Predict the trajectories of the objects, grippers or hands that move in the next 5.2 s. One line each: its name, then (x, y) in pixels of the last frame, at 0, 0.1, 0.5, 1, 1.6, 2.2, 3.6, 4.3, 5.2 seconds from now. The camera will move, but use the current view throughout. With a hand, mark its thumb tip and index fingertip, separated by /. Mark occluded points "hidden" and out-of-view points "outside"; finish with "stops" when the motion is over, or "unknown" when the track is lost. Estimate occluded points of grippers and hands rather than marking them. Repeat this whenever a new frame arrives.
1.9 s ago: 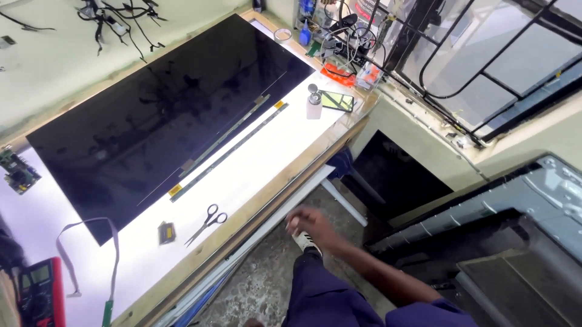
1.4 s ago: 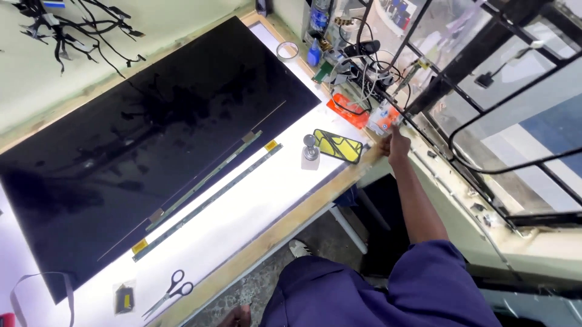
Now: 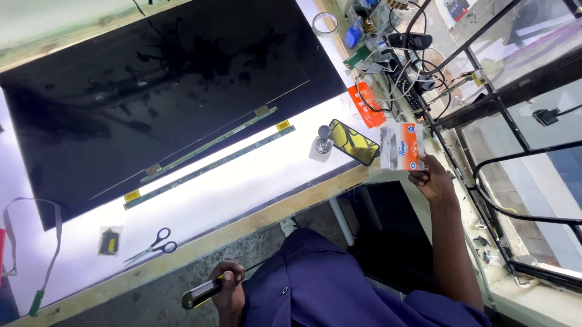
long screwdriver with black and yellow handle: (215, 286) (208, 295) (204, 287) outside outside outside outside outside outside
clear plastic parts box with orange-labelled lid: (402, 147) (394, 157) (278, 224) outside outside outside outside outside outside
left hand: (229, 272)/(241, 271) (224, 279)/(240, 273) (225, 270)/(233, 257) outside outside outside outside outside outside
right hand: (418, 154)/(420, 157) (413, 164)/(412, 166) (294, 213)/(285, 216) outside outside outside outside outside outside

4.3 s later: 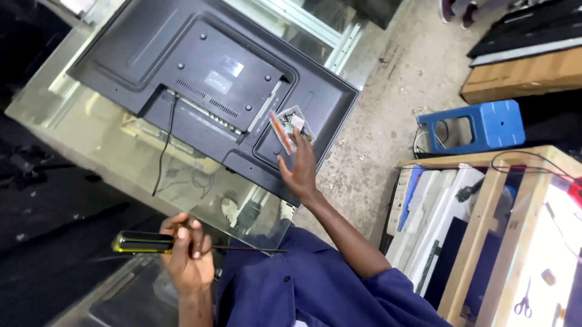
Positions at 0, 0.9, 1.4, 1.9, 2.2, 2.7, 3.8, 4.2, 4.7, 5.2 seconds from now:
long screwdriver with black and yellow handle: (168, 243) (122, 239) (137, 225) (127, 201) (167, 210) (136, 185) (141, 177) stops
white ribbon cable with small circuit board: hidden (287, 127) (287, 127) (284, 127) (286, 128) (283, 130) (302, 130) (301, 132) (304, 134) (308, 109)
left hand: (184, 231)/(185, 217) (142, 225)/(142, 220) (155, 212)/(156, 209) (145, 192)/(148, 188) (137, 191)/(138, 186) (153, 179)/(156, 175) (160, 171)/(162, 170) stops
right hand: (277, 155)/(296, 128) (305, 149)/(319, 130) (279, 178)/(280, 157) (289, 139)/(299, 136) (286, 137)/(284, 135) (291, 147)/(290, 144) (312, 145)/(314, 148) (311, 145)/(312, 149) (313, 144)/(316, 146) (313, 118)/(312, 117)

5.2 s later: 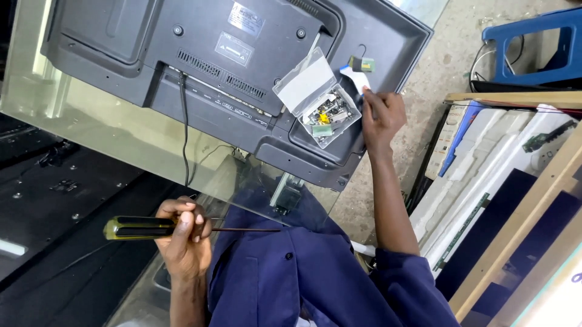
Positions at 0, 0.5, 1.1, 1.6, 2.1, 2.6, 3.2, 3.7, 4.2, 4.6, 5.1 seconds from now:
long screwdriver with black and yellow handle: (171, 228) (201, 204) (229, 189) (232, 175) (231, 171) (227, 175) (223, 177) (221, 178) (220, 185) (256, 191) (258, 223)
small metal screw: hidden hidden hidden hidden hidden hidden hidden hidden hidden (315, 167) (295, 213)
left hand: (190, 214)/(192, 210) (220, 195)/(223, 194) (248, 183)/(251, 182) (250, 170)/(253, 170) (250, 166)/(252, 166) (246, 168)/(250, 169) (243, 169)/(245, 170) (241, 170)/(243, 170) (241, 176)/(244, 177) (291, 188)/(290, 176) (289, 216)/(290, 210)
right hand: (366, 92)/(366, 91) (340, 142)/(335, 135) (320, 137)/(332, 118) (318, 137)/(330, 118) (318, 137)/(328, 118) (327, 131)/(329, 122) (332, 117)/(331, 117) (331, 118)/(331, 121) (332, 116)/(331, 119) (319, 170)/(316, 173) (291, 228)/(287, 197)

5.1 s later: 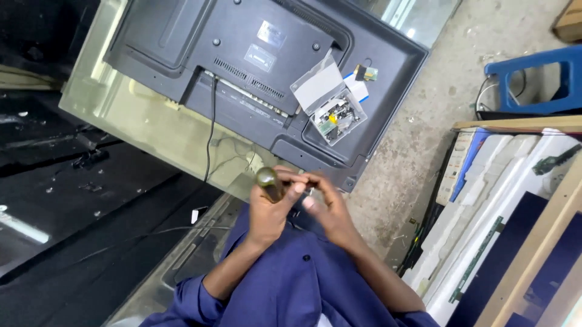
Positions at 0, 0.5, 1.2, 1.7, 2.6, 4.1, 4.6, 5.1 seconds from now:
long screwdriver with black and yellow handle: (274, 189) (227, 191) (504, 158) (498, 200) (474, 175) (323, 142) (328, 135) (305, 136)
small metal screw: (307, 185) hidden hidden hidden (289, 183) hidden hidden hidden
left hand: (302, 183)/(303, 179) (228, 172)/(226, 166) (267, 182)/(266, 170) (276, 190)/(280, 183) (275, 186)/(282, 180) (281, 163)/(283, 143) (296, 135)/(296, 133) (288, 133)/(297, 133)
right hand: (303, 199)/(300, 176) (302, 229)/(292, 235) (363, 200)/(367, 194) (367, 203)/(374, 203) (357, 182)/(364, 180) (285, 137)/(281, 138) (274, 138)/(286, 126) (262, 139)/(294, 122)

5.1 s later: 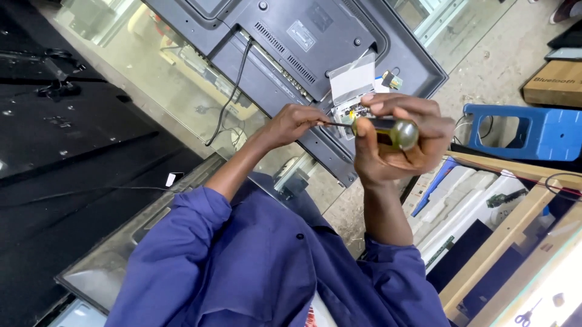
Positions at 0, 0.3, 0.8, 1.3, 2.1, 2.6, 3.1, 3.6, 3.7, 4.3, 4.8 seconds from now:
long screwdriver with black and yellow handle: (362, 128) (369, 143) (365, 139) (366, 142) (390, 142) (468, 221) (479, 193) (488, 187) (490, 186) (488, 197) (483, 228)
left hand: (325, 121)/(333, 123) (324, 123)/(330, 129) (325, 125)/(329, 131) (323, 120)/(330, 126) (301, 109)/(309, 111) (330, 114)/(332, 111) (348, 113)/(351, 119) (349, 115)/(356, 116) (345, 119)/(357, 118) (361, 110)/(362, 115) (353, 125)/(352, 121)
right hand: (357, 121)/(395, 112) (419, 175)/(362, 167) (398, 165)/(358, 155) (401, 167)/(352, 154) (428, 149)/(431, 136) (562, 305)/(535, 262) (563, 258)/(535, 236) (547, 240)/(536, 228) (559, 238)/(545, 229) (566, 267)/(537, 239) (564, 324)/(545, 275)

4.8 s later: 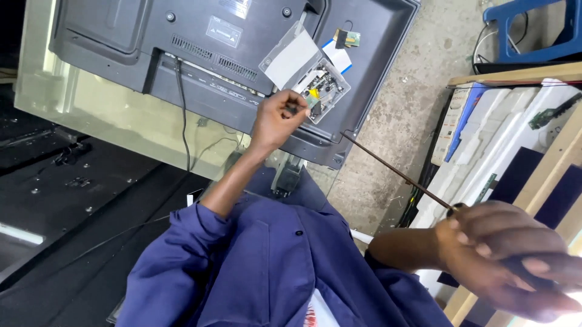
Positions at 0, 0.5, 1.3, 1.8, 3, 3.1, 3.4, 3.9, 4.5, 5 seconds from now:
long screwdriver with black and yellow handle: (451, 210) (438, 229) (401, 195) (392, 102) (342, 103) (329, 107) (296, 94) (315, 92) (280, 104) (208, 121)
small metal screw: (307, 110) (264, 149) (240, 155) (241, 131) (232, 102) (230, 103) (223, 103) hidden hidden hidden
left hand: (307, 112)/(304, 108) (263, 150)/(263, 141) (238, 157)/(244, 152) (237, 137)/(243, 125) (251, 141)/(254, 125) (249, 140)/(254, 125) (253, 135)/(257, 125) (281, 105)/(282, 92) (270, 105)/(291, 101) (253, 107)/(263, 105)
right hand: (563, 322)/(528, 263) (559, 317)/(505, 276) (529, 258)/(512, 199) (323, 112)/(335, 109) (292, 100)/(296, 103) (281, 100)/(284, 102) (254, 96)/(253, 95) (260, 87)/(280, 103) (221, 130)/(257, 84) (226, 131)/(267, 100)

